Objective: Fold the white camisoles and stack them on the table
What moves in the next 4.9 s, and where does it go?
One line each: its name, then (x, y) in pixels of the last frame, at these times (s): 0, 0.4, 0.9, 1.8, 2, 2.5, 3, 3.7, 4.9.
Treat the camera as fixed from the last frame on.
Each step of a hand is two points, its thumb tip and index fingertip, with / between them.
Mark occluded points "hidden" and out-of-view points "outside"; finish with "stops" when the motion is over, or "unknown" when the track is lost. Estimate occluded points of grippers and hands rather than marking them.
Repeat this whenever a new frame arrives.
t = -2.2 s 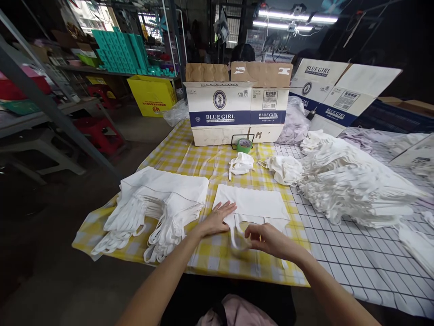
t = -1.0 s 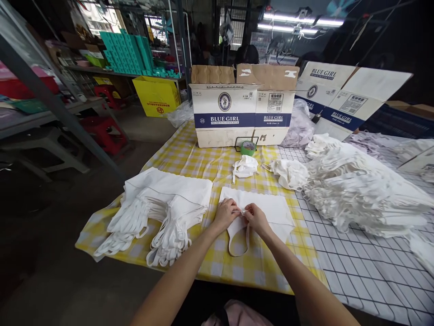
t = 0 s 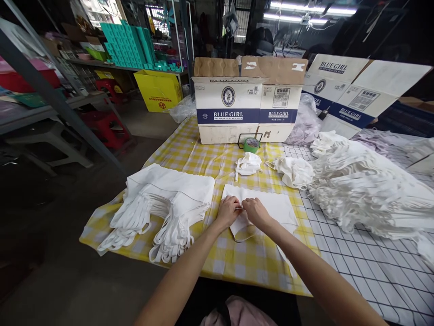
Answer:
left hand: (242, 210)/(243, 212) (242, 209)/(243, 212) (243, 221)/(248, 214) (243, 227)/(240, 235) (242, 228)/(238, 236) (243, 230)/(237, 238) (257, 213)/(260, 216) (250, 225)/(248, 236) (250, 214)/(253, 217)
right hand: (248, 207)/(244, 210) (250, 209)/(248, 212) (286, 202)/(277, 204) unknown

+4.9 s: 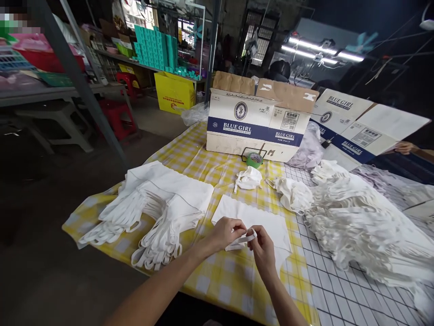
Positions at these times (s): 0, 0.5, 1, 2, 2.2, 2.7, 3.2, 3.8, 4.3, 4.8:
white camisole: (252, 222) (252, 223) (252, 221) (252, 220) (253, 220) (256, 226) (256, 224) (251, 222) (266, 226) (326, 285)
left hand: (246, 231)/(249, 234) (235, 233)/(239, 233) (234, 228)/(235, 230) (236, 224)/(236, 227) (236, 224)/(237, 226) (235, 224)/(236, 226) (225, 223)/(237, 223) (229, 198)/(227, 198) (237, 197)/(232, 198) (237, 219)/(233, 204)
right hand: (252, 236)/(250, 234) (246, 233)/(243, 234) (241, 228)/(239, 230) (244, 229)/(237, 227) (243, 228)/(238, 226) (257, 245)/(246, 243) (235, 291)/(232, 270) (286, 218)/(290, 222) (316, 235)/(313, 237) outside

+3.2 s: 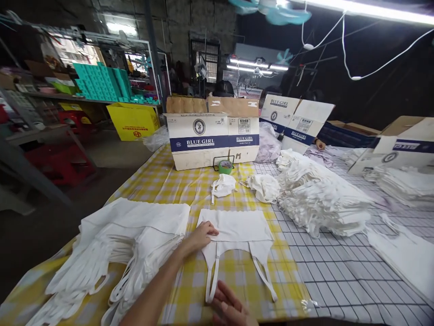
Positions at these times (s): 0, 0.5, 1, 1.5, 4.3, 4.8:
white camisole: (235, 229) (232, 230) (239, 228) (260, 251) (164, 193) (86, 203)
left hand: (207, 240)/(219, 236) (208, 213)/(205, 214) (209, 210)/(206, 213) (190, 232)/(190, 219) unknown
right hand: (224, 307)/(220, 286) (262, 214)/(266, 216) (282, 220)/(282, 222) (371, 254)/(359, 247) (230, 170)/(225, 173) (142, 173)/(149, 177)

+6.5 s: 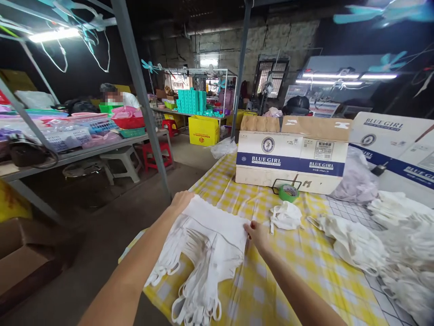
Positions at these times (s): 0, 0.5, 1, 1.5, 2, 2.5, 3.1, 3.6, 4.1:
white camisole: (286, 216) (286, 216) (286, 216) (286, 216) (288, 212) (322, 231) (370, 314) (382, 282) (323, 312)
left hand: (193, 195)/(193, 196) (202, 221)/(200, 209) (233, 246)/(236, 228) (274, 265)/(269, 245) (279, 274)/(274, 253) (303, 244)/(295, 242) (338, 275)/(325, 259) (304, 222)/(299, 219) (287, 293)/(288, 274)
right hand: (247, 225)/(248, 229) (219, 261)/(218, 237) (292, 212)/(293, 198) (296, 199)/(291, 199) (290, 196)/(287, 197) (377, 205)/(365, 205) (412, 275)/(379, 266) outside outside

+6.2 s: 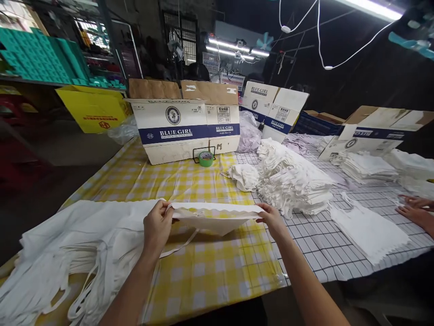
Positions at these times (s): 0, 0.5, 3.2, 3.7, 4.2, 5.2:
white camisole: (216, 217) (213, 229) (259, 264) (213, 231) (214, 227) (218, 218)
left hand: (175, 207)/(174, 209) (168, 194)/(170, 194) (142, 222)/(161, 212) (184, 217)/(180, 211) (180, 211)/(181, 215) (197, 236)/(205, 225)
right hand: (258, 213)/(253, 208) (258, 242)/(255, 247) (358, 198)/(348, 196) (246, 211)/(245, 213) (247, 209)/(250, 210) (246, 229)/(241, 216)

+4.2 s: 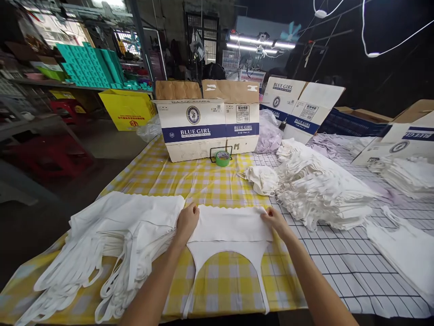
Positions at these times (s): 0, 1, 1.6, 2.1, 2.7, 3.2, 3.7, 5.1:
white camisole: (229, 229) (234, 220) (237, 223) (231, 223) (232, 222) (233, 223) (241, 224) (238, 221)
left hand: (196, 209)/(197, 212) (212, 236)/(220, 225) (227, 233)/(230, 220) (273, 228)/(271, 211) (268, 219)/(264, 204) (265, 243)/(269, 226) (281, 275)/(289, 261) (268, 249)/(266, 256)
right hand: (264, 214)/(268, 216) (262, 235)/(258, 221) (295, 322)/outside outside outside outside (340, 314)/(316, 279) (270, 253)/(263, 250)

